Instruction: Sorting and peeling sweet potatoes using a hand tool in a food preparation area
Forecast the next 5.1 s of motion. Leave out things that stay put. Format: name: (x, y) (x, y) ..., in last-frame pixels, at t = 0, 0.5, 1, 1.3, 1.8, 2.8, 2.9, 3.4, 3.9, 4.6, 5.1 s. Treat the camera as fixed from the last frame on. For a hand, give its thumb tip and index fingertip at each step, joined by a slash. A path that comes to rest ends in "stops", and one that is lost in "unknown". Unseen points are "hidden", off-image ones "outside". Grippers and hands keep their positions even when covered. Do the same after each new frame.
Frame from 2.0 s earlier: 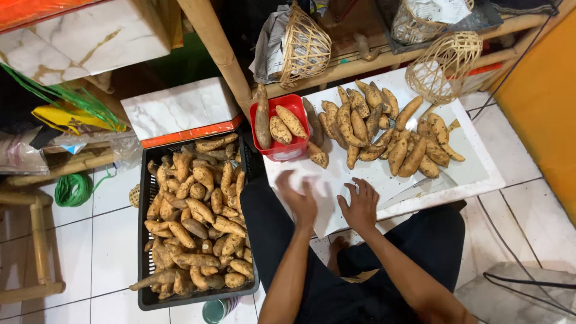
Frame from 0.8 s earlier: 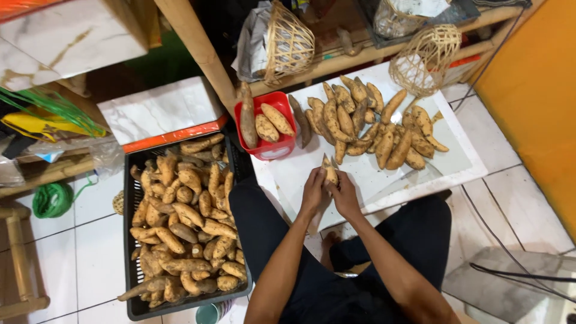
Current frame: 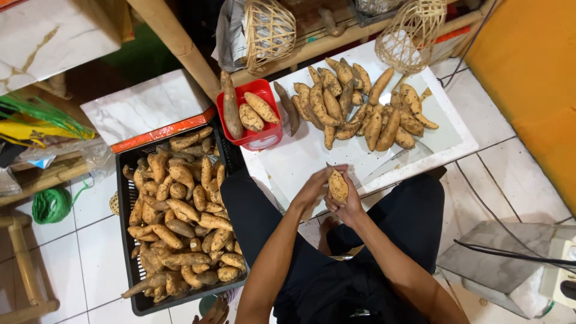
small tapered sweet potato: (337, 186) (327, 165) (326, 170) (325, 170) (310, 160) (310, 156) (314, 158) (314, 174) (314, 161) (330, 162) (307, 173)
left hand: (334, 166)/(346, 167) (339, 170)/(333, 163) (340, 182)/(336, 169) (333, 174)/(338, 172) (306, 148)/(321, 149) (311, 153)/(321, 151) (311, 153)/(322, 153) (317, 159)/(328, 159) (310, 152)/(328, 162) (314, 158)/(319, 151) (304, 156)/(315, 158)
right hand: (347, 171)/(330, 197) (343, 172)/(340, 191) (330, 152)/(323, 153) (328, 145)/(322, 154) (312, 157)/(314, 145) (309, 161)/(318, 146) (310, 159)/(319, 141) (316, 154)/(315, 152) (311, 168)/(321, 157) (345, 157)/(330, 166) (320, 176)/(318, 193)

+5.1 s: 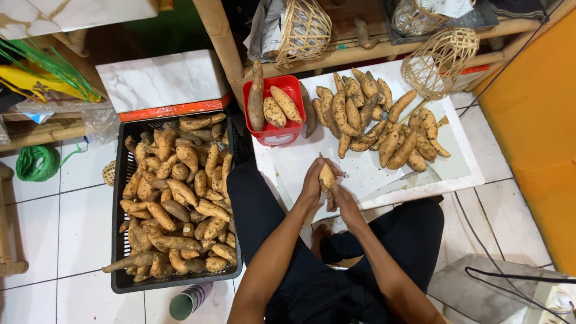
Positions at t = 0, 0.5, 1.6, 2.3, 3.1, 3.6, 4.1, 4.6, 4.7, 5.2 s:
small tapered sweet potato: (327, 177) (325, 175) (338, 185) (340, 185) (334, 188) (341, 193) (340, 198) (335, 188) (335, 188) (348, 191)
left hand: (322, 159)/(332, 163) (317, 158)/(330, 159) (331, 165)/(341, 163) (341, 170)/(343, 164) (332, 168)/(336, 167) (335, 170)/(337, 167) (335, 169)/(337, 180) (334, 166)/(340, 174) (330, 164)/(338, 173) (348, 182)/(360, 177)
right hand: (335, 182)/(329, 198) (333, 190)/(327, 197) (350, 180)/(330, 186) (335, 190)/(341, 185) (332, 190)/(325, 190) (348, 184)/(336, 206) (350, 189)/(339, 210) (328, 192)/(328, 192) (326, 191)/(329, 190) (355, 177)/(337, 196)

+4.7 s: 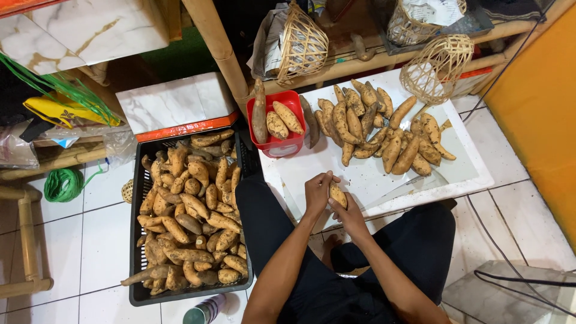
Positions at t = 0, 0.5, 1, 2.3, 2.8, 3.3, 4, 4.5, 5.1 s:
small tapered sweet potato: (337, 195) (349, 197) (345, 184) (332, 183) (332, 182) (330, 185) (331, 189) stops
left hand: (331, 172)/(340, 180) (348, 188)/(360, 183) (354, 192)/(356, 185) (329, 172)/(339, 174) (335, 175)/(337, 173) (332, 174)/(337, 176) (333, 177)/(337, 177) (323, 169)/(336, 175) (329, 173)/(329, 175)
right hand: (329, 199)/(332, 198) (356, 184)/(339, 202) (359, 184)/(343, 183) (335, 200)/(328, 205) (335, 203)/(334, 204) (337, 204)/(337, 206) (335, 204)/(332, 213) (336, 207)/(331, 211) (333, 207)/(332, 207)

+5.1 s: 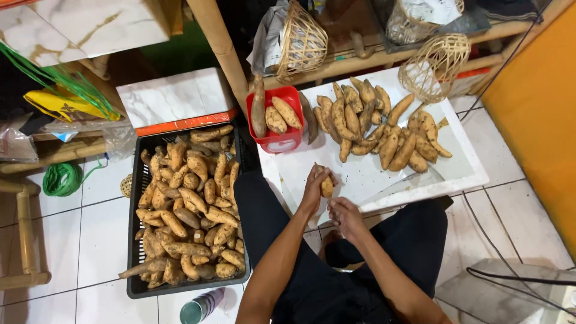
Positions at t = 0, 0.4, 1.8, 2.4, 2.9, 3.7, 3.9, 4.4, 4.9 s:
small tapered sweet potato: (326, 184) (330, 175) (355, 177) (336, 187) (346, 196) (341, 192) (337, 192) (337, 192) (349, 189)
left hand: (328, 168)/(327, 170) (340, 177)/(336, 170) (329, 167)/(335, 177) (331, 169)/(341, 169) (339, 174)/(347, 174) (339, 175)/(342, 174) (335, 172)/(342, 175) (328, 171)/(338, 176) (356, 200)/(352, 175)
right hand: (331, 202)/(330, 202) (332, 200)/(330, 201) (363, 162)/(358, 159) (337, 177)/(329, 184) (353, 181)/(337, 203) (334, 193)/(336, 196) (337, 191)/(331, 202) (331, 195)/(332, 198) (364, 185)/(347, 190)

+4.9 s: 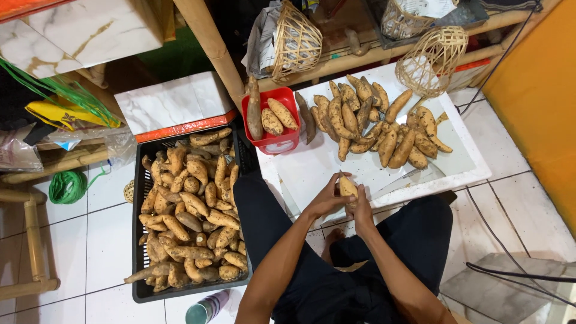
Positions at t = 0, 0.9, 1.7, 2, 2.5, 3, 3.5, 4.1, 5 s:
small tapered sweet potato: (347, 189) (342, 190) (337, 189) (338, 189) (333, 200) (340, 187) (338, 188) (327, 187) (328, 187)
left hand: (354, 200)/(350, 175) (342, 178)/(346, 174) (345, 182)/(346, 186) (349, 194)/(349, 188) (335, 174)/(335, 186) (355, 192)/(350, 186) (343, 174)/(350, 178) (318, 166)/(332, 176) (323, 167)/(334, 178)
right hand: (362, 184)/(346, 190) (353, 184)/(337, 195) (328, 200)/(330, 203) (339, 194)/(336, 204) (329, 201)/(326, 209) (332, 201)/(334, 191) (334, 199)/(342, 217) (333, 200)/(329, 211) (325, 207)/(325, 216)

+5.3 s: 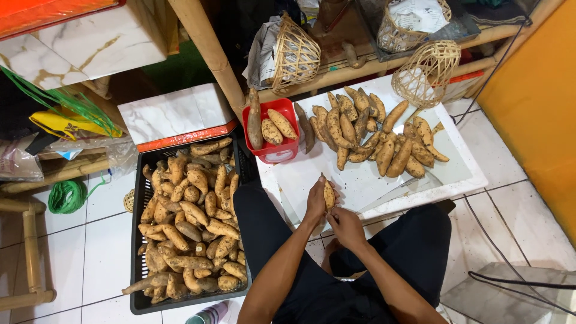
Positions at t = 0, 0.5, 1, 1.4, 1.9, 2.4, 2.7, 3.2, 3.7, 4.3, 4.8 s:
small tapered sweet potato: (328, 194) (329, 196) (328, 194) (327, 194) (325, 191) (337, 195) (341, 207) (344, 198) (341, 207) (341, 209) (337, 200)
left hand: (321, 177)/(334, 187) (323, 177)/(335, 189) (326, 179)/(329, 181) (324, 178)/(329, 183) (318, 175)/(329, 179) (335, 182)/(345, 183) (339, 192)/(350, 195) (346, 188)/(346, 185) (336, 184)/(345, 187) (338, 186)/(346, 188) (332, 181)/(335, 181)
right hand: (327, 215)/(331, 219) (327, 217)/(331, 224) (334, 208)/(334, 216) (331, 211)/(330, 219) (333, 208)/(330, 212) (329, 196)/(329, 204) (342, 207)/(334, 209) (334, 202)/(343, 190) (341, 193)/(332, 207) (343, 195)/(333, 210) (331, 199)/(332, 201)

